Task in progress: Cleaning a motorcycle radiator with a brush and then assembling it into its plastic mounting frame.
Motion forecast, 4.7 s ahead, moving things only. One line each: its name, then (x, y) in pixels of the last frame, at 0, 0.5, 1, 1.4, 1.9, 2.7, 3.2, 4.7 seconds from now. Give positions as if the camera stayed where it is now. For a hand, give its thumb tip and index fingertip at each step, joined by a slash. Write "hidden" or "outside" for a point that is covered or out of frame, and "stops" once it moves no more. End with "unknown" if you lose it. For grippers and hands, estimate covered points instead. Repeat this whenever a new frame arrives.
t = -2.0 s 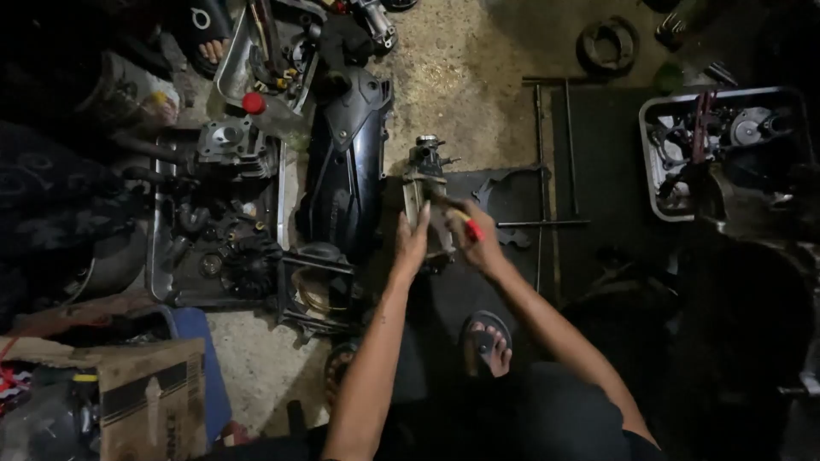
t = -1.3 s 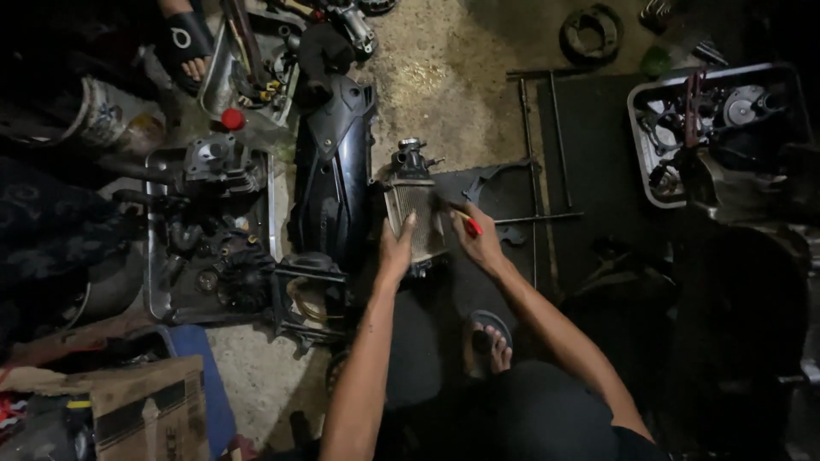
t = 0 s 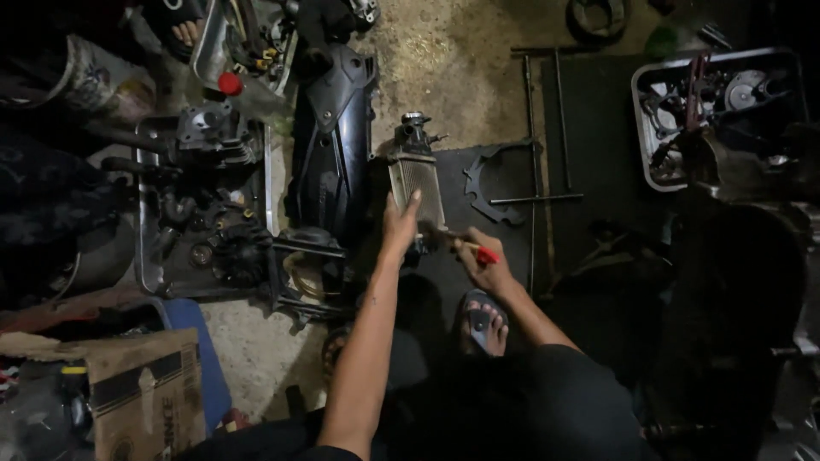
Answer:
wooden paintbrush with red tip: (469, 247) (475, 238) (469, 249) (471, 245) (466, 225) (460, 185) (450, 180) (473, 205)
left hand: (419, 193)/(391, 194) (419, 191)/(390, 194) (420, 190)/(392, 193) (423, 191)/(396, 194) (420, 191)/(401, 194) (426, 198)/(398, 191) (428, 197)/(399, 191) (430, 200)/(411, 196)
right hand: (455, 243)/(455, 242) (462, 241)/(469, 230) (457, 243)/(458, 243) (463, 240)/(467, 242) (454, 221)/(457, 221) (453, 186)/(459, 170) (442, 183)/(445, 173) (317, 79)/(317, 48)

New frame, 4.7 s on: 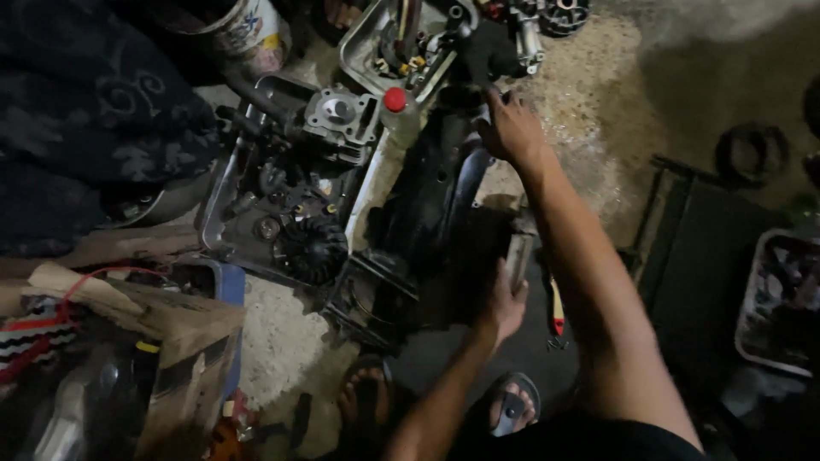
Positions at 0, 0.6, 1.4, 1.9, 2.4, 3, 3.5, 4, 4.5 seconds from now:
dark cleaning rag: (488, 54) (516, 57) (546, 281) (518, 257) (531, 242) (533, 248) (528, 245) (516, 252) (509, 258)
left hand: (526, 279)/(502, 261) (532, 285)/(510, 263) (511, 289)/(498, 250) (506, 291)/(501, 264) (519, 290)/(496, 259) (521, 291)/(494, 258) (517, 288)/(490, 255) (505, 290)/(485, 253) (493, 291)/(475, 252)
right hand: (475, 121)/(488, 90) (536, 42)/(536, 32) (568, 287)/(584, 266) (526, 271)/(540, 242) (551, 242)/(548, 238) (550, 248)/(546, 245) (544, 244)/(547, 236) (529, 247)/(532, 241) (520, 251)/(533, 238)

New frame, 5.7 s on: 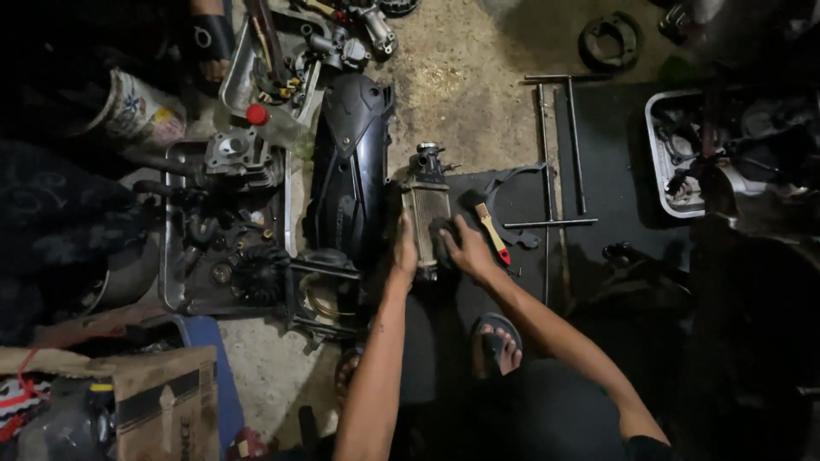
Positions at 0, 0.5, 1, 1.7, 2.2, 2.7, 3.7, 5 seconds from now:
small metal motorcycle radiator: (428, 218) (428, 217) (429, 216) (429, 214) (427, 216) (428, 216) (429, 215) (463, 223)
dark cleaning rag: (447, 241) (456, 241) (457, 258) (455, 272) (453, 273) (456, 273) (453, 274) (505, 257)
left hand: (407, 206)/(403, 210) (412, 211)/(405, 214) (414, 210)/(406, 216) (432, 216)/(405, 217) (431, 218)/(402, 219) (430, 215)/(404, 215) (433, 216)/(405, 217) (423, 220)/(423, 226)
right hand: (439, 232)/(447, 223) (449, 233)/(455, 224) (451, 251)/(460, 236) (449, 265)/(452, 253) (449, 268)/(455, 255) (458, 268)/(465, 251) (440, 263)/(441, 257) (482, 236)/(485, 220)

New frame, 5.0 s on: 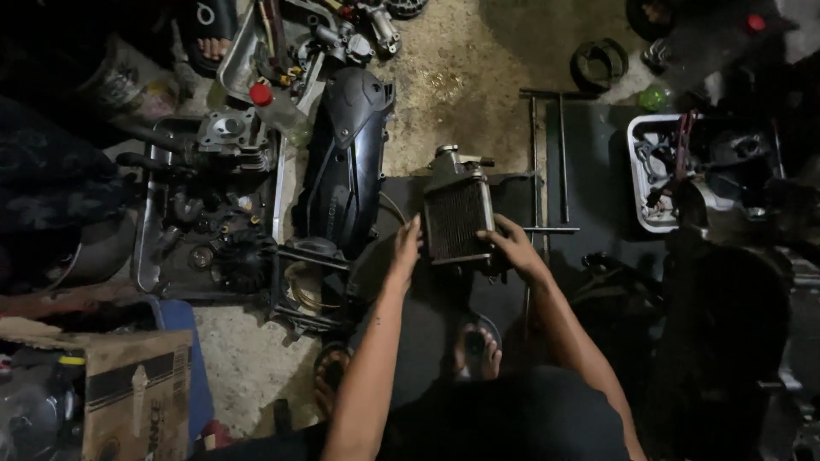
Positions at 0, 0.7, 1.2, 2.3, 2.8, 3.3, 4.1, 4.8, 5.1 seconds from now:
small metal motorcycle radiator: (459, 220) (426, 215) stops
dark cleaning rag: (497, 256) (489, 237) (454, 260) (464, 265) (460, 240) (407, 187) (440, 197) (440, 200) (421, 199)
left hand: (418, 215)/(415, 223) (418, 202)/(401, 200) (420, 203)/(405, 207) (425, 201)/(396, 205) (424, 213)/(389, 209) (419, 225)/(395, 203) (427, 213)/(400, 204) (431, 211)/(398, 204) (419, 221)/(401, 198)
right hand: (477, 233)/(480, 219) (483, 224)/(489, 209) (449, 255)/(454, 241) (457, 256)/(461, 246) (453, 229)/(457, 221) (410, 175)/(411, 163) (439, 186)/(446, 176) (429, 193)/(450, 183) (412, 198)/(410, 183)

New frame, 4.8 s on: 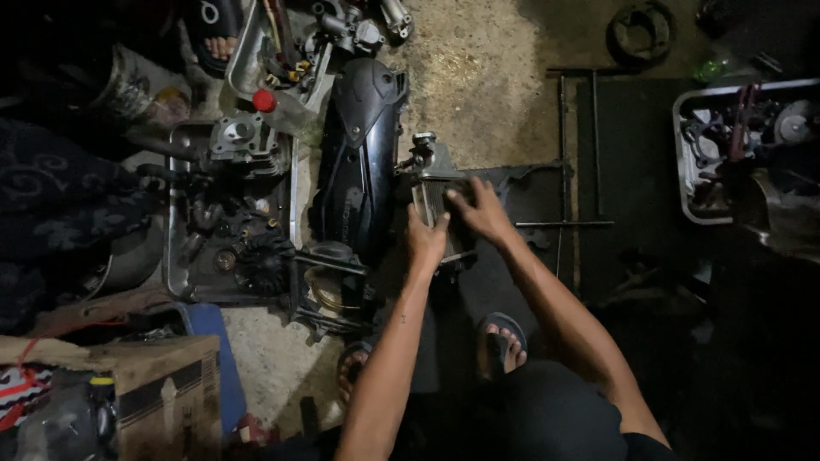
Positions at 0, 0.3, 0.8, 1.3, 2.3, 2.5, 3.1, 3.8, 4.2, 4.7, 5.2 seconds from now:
small metal motorcycle radiator: (441, 214) (441, 212) (440, 212) (440, 211) (441, 213) (440, 214) (443, 232) (438, 233) (438, 226) stops
dark cleaning rag: (459, 199) (436, 203) (446, 215) (443, 205) (465, 213) (464, 217) (398, 168) (380, 183) (453, 195) (447, 201) (409, 215)
black plastic radiator mounting frame: (328, 288) (328, 288) (328, 288) (328, 288) (328, 288) (328, 288) (328, 288) (328, 288) (328, 288) (339, 274) (348, 265)
left hand: (449, 213)/(414, 205) (436, 224)/(417, 199) (413, 190)/(412, 193) (412, 198)/(411, 198) (429, 193)/(417, 200) (425, 195)/(414, 202) (415, 199)/(410, 201) (410, 201)/(407, 191) (372, 193)/(374, 181) (366, 236)/(372, 230) (347, 233)/(349, 206)
right hand: (446, 193)/(469, 179) (427, 202)/(424, 186) (433, 211)/(432, 198) (434, 205)/(431, 189) (457, 203)/(461, 195) (457, 208)/(460, 196) (384, 176)/(396, 136) (393, 184)/(387, 148) (472, 185)/(461, 144) (467, 196)/(446, 161) (412, 216)/(382, 166)

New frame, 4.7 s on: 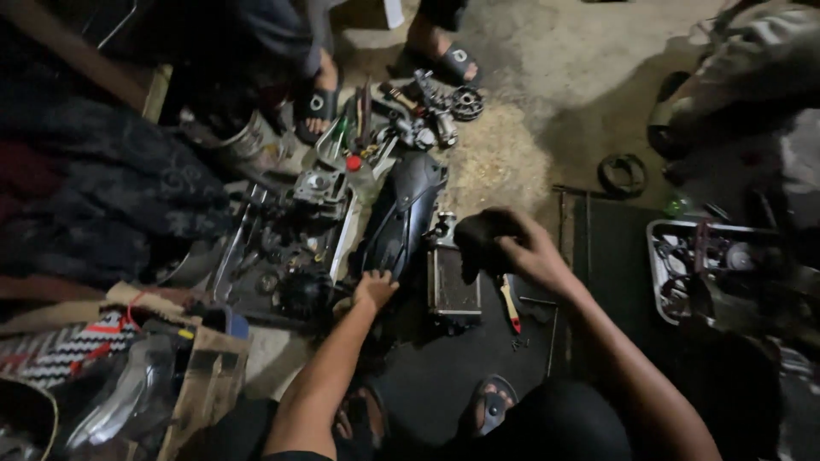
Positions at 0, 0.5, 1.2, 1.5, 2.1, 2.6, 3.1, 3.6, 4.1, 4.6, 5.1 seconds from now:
dark cleaning rag: (484, 241) (464, 237) (438, 236) (437, 229) (466, 204) (481, 194) (506, 184) (504, 188) (485, 182) (509, 183) (467, 199)
black plastic radiator mounting frame: (359, 314) (374, 303) (378, 283) (368, 270) (384, 229) (399, 216) (399, 204) (405, 200) (407, 211) (411, 220) (409, 243)
left hand: (390, 286)/(395, 283) (379, 276)/(386, 254) (369, 237)/(371, 194) (376, 222)/(379, 181) (376, 196)/(345, 145) (384, 193)/(356, 173) (379, 171)/(358, 182) (374, 177)/(354, 182) (389, 188)/(363, 174) (396, 200)/(377, 177) (407, 208)/(397, 185)
right hand: (498, 239)/(488, 215) (467, 237)/(453, 205) (454, 207)/(441, 202) (413, 254)/(427, 205) (440, 204)/(450, 189) (457, 193)/(474, 167) (515, 166)/(513, 153) (500, 178)/(501, 159) (468, 182)/(478, 156) (535, 146)/(514, 172) (481, 219)/(472, 210)

